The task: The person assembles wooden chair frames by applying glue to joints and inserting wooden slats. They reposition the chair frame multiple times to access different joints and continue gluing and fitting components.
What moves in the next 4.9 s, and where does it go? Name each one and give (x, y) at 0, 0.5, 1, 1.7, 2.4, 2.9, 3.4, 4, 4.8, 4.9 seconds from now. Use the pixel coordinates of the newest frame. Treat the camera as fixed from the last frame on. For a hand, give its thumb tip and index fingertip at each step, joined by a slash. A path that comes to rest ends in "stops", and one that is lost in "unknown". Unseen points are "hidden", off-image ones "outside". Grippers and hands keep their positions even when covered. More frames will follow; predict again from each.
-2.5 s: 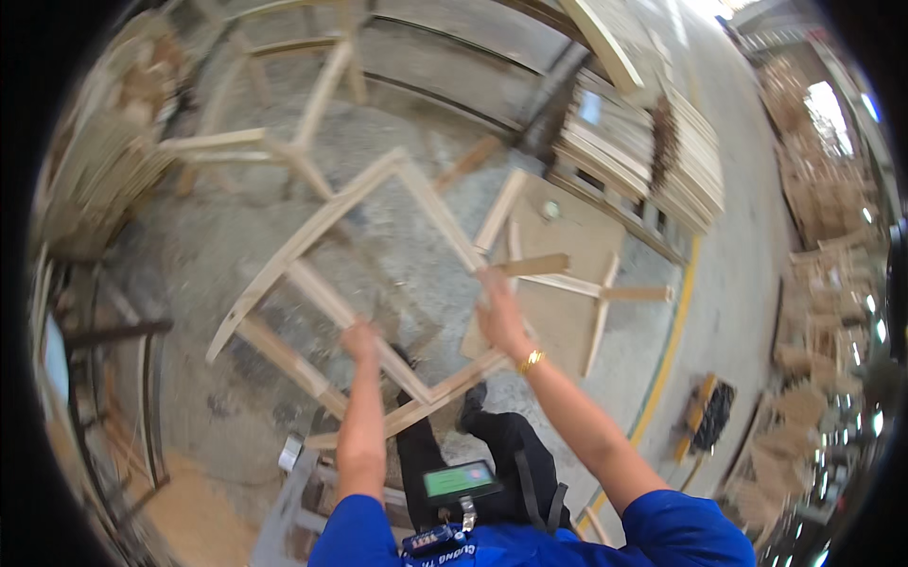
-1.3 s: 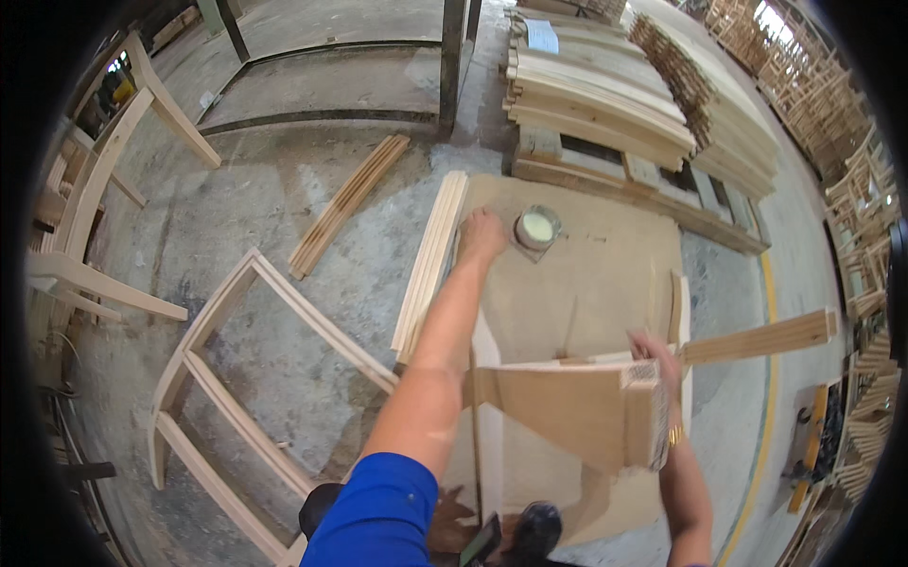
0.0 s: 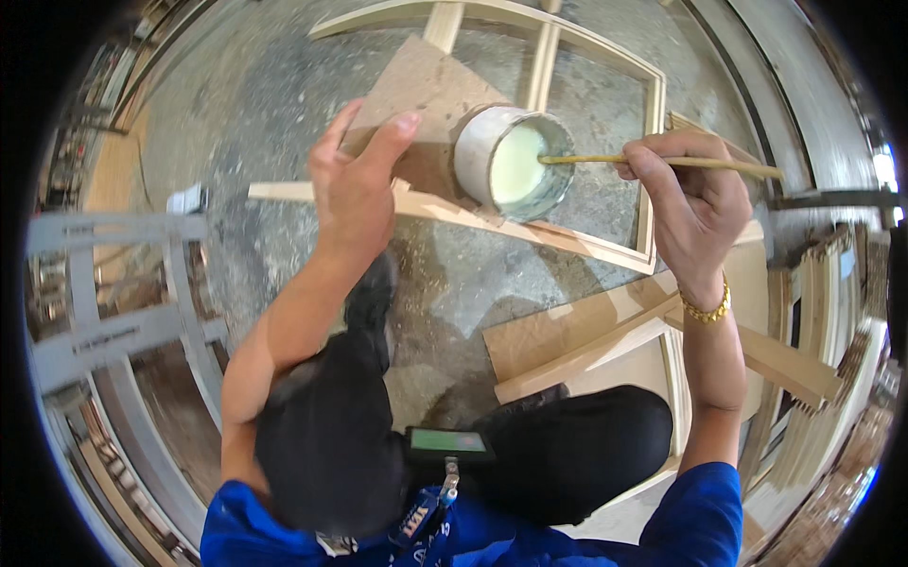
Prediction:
glue cup on square wooden base: (490, 156) (424, 193) (361, 182) (329, 141) (330, 145) (333, 143) (333, 144) (364, 155) (394, 147) (400, 138)
thin glue stick: (660, 162) (530, 207) (450, 174) (396, 192) (371, 205) (382, 202) (442, 180) (459, 151) (494, 163) (496, 154)
left hand: (413, 131)/(385, 117) (365, 181)/(363, 169) (310, 182)/(313, 174) (287, 156)/(282, 153) (290, 155)/(284, 152) (294, 150)/(287, 147) (289, 152)/(284, 150) (297, 156)/(293, 146) (336, 143)/(334, 135) (344, 130)/(342, 123)
right hand: (631, 153)/(648, 148) (560, 198)/(560, 195) (471, 164)/(476, 160) (389, 198)/(391, 191) (364, 214)/(370, 207) (369, 211)/(375, 203) (453, 163)/(457, 166) (448, 146)/(458, 141) (521, 148)/(521, 153) (526, 143)/(524, 147)

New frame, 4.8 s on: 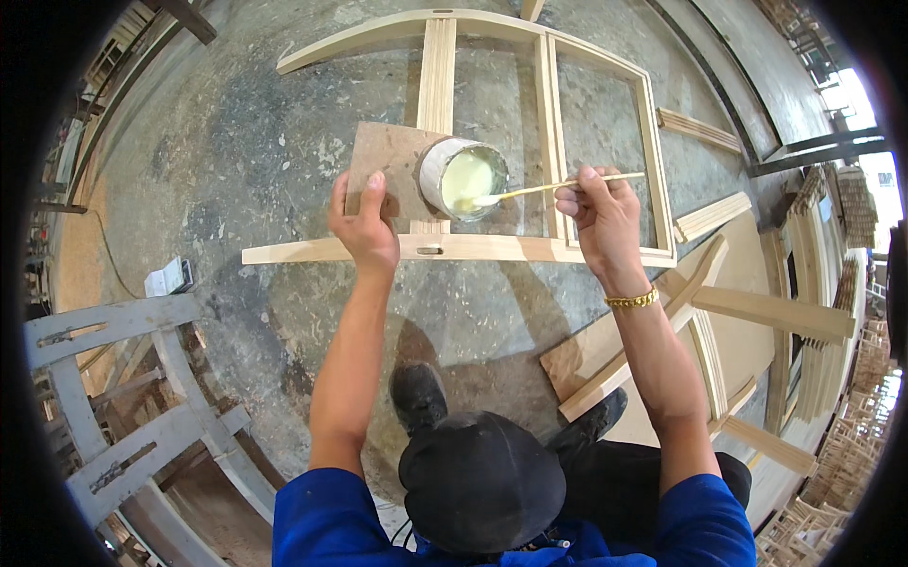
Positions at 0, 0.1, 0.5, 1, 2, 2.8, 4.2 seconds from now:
wooden chair back frame: (497, 125) (497, 125) (497, 125) (497, 125) (497, 125) (497, 125) (476, 121)
glue cup on square wooden base: (447, 176) (448, 164) (463, 104) (474, 113) (476, 113) (456, 84) (753, 265)
thin glue stick: (559, 186) (560, 178) (559, 118) outside (468, 3) (591, 61) hidden
left hand: (375, 176)/(367, 167) (379, 160)/(370, 152) (413, 91)/(406, 90) (441, 101)/(436, 102) (446, 100)/(437, 103) (381, 67)/(389, 68) (465, 102)/(430, 74)
right hand: (588, 170)/(584, 174) (590, 164)/(586, 167) (570, 97)/(569, 98) outside outside (684, 59)/(674, 55) (724, 293)/(730, 290)

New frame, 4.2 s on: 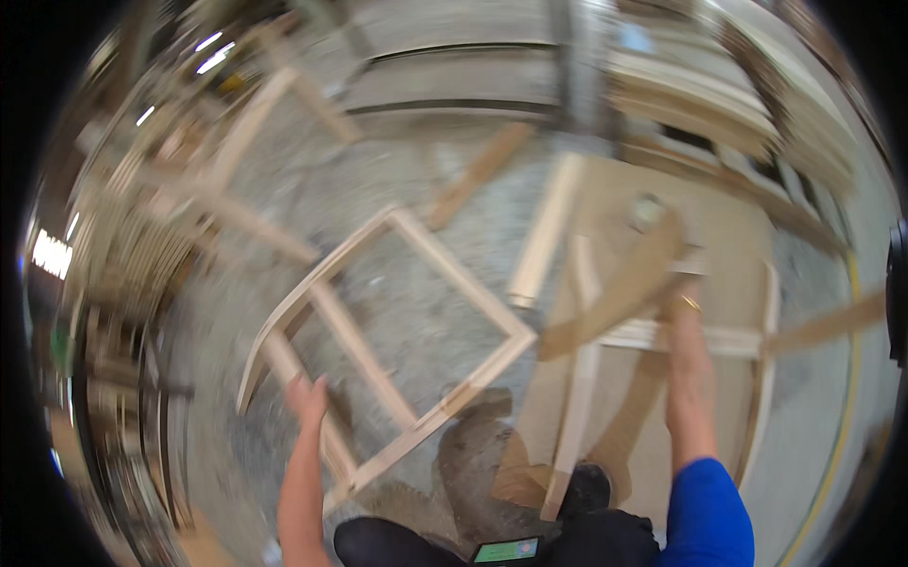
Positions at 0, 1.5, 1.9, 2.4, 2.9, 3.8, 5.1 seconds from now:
wooden chair back frame: (362, 357) (196, 372) hidden hidden hidden hidden hidden
left hand: (324, 376)/(299, 373) (209, 392)/(237, 376) (73, 443)/(72, 407) unknown
right hand: (665, 262)/(670, 250) (195, 510)/(166, 402) unknown

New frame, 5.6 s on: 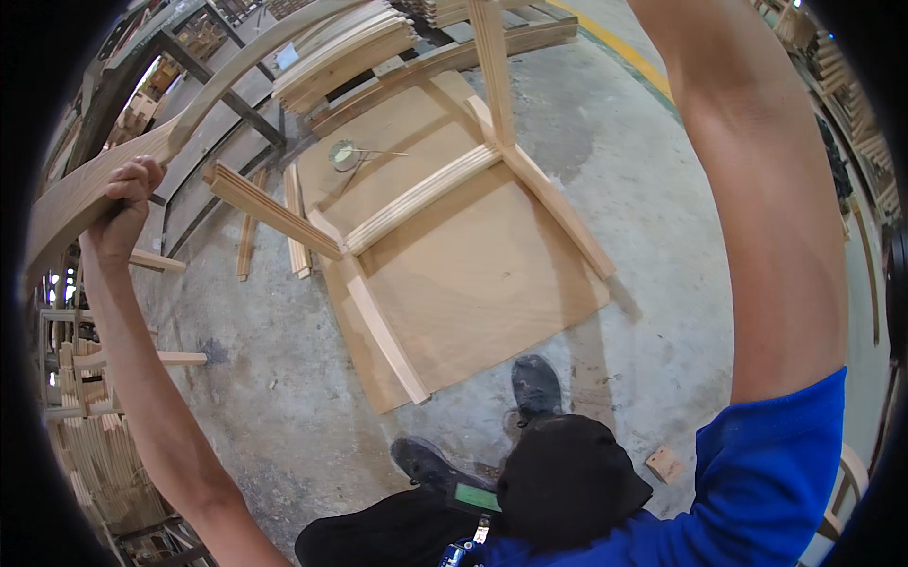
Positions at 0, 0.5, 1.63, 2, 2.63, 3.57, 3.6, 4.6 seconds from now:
wooden chair back frame: (234, 68) (240, 70) (281, 40) (268, 62) (272, 62) (305, 49) (308, 52) (317, 69)
left hand: (109, 164)/(137, 159) (118, 163)/(149, 157) (180, 224)/(217, 219) (148, 207)/(193, 195) (166, 218)/(206, 200) (396, 21)/(390, 11) (394, 20)/(390, 12) (400, 25)/(394, 14)
right hand: outside outside (531, 15)/outside outside (537, 5)/outside outside outside outside

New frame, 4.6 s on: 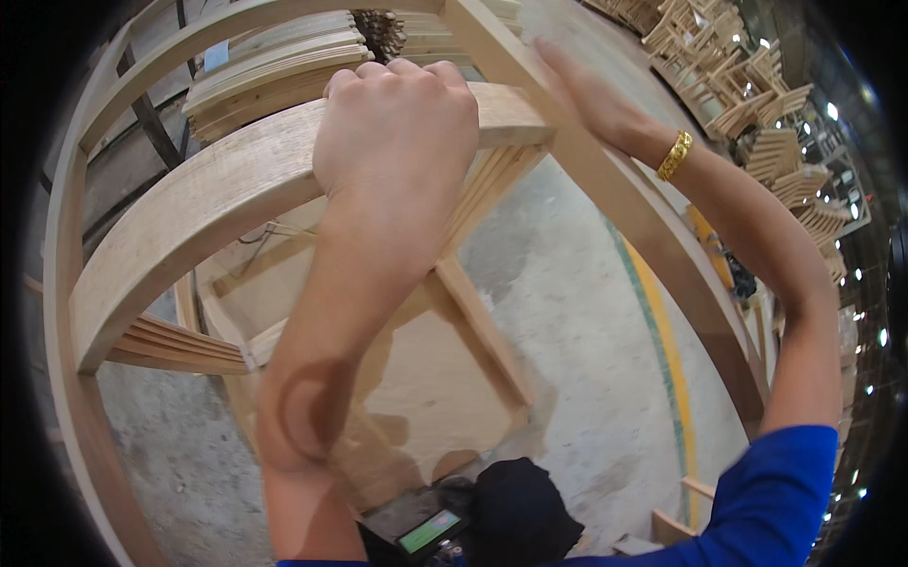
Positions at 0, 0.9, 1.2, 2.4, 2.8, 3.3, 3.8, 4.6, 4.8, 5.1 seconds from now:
wooden chair back frame: (263, 142) (274, 82) (286, 90) (216, 129) (218, 115) (288, 112) (262, 104) (244, 28) (252, 32) (251, 24)
left hand: (421, 120)/(419, 96) (206, 364)/(184, 347) (160, 263)/(104, 243) (166, 273)/(143, 250) (110, 302)/(115, 249) (118, 245)/(114, 280) (109, 289)/(99, 317) (124, 321)/(111, 339) (138, 307)/(124, 329) (106, 292)/(136, 330)
right hand: (539, 46)/(541, 33) (543, 110)/(538, 66) unknown

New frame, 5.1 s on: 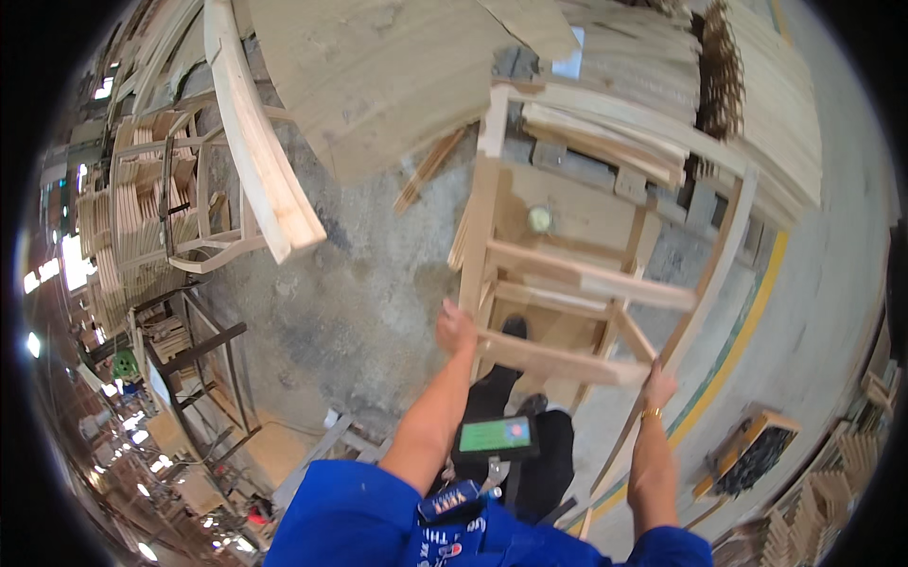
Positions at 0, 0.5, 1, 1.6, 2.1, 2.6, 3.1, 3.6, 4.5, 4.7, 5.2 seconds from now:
wooden chair back frame: (579, 312) (576, 311) (564, 311) (571, 310) (559, 316) (507, 331) (483, 366) (448, 455) (527, 321) (527, 331) (525, 337)
black mallet: hidden hidden hidden hidden hidden hidden hidden (434, 500) (533, 443) (533, 533) (454, 549)
left hand: (448, 298)/(452, 307) (448, 306)/(453, 315) (437, 305)/(440, 315) (449, 311)/(436, 304) (446, 411)/(433, 403) (375, 456)/(367, 449) (348, 565)/outside (399, 505)/(397, 493) (466, 370)/(459, 356) stops
right hand: (658, 356)/(657, 364) (654, 354)/(652, 359) (643, 351)/(643, 359) (657, 344)/(657, 363) (643, 360)/(660, 356) (469, 412)/(488, 378) (451, 440)/(464, 410) (441, 498)/(447, 487) (498, 426)/(500, 424) (512, 446)/(505, 438) outside/(438, 563)

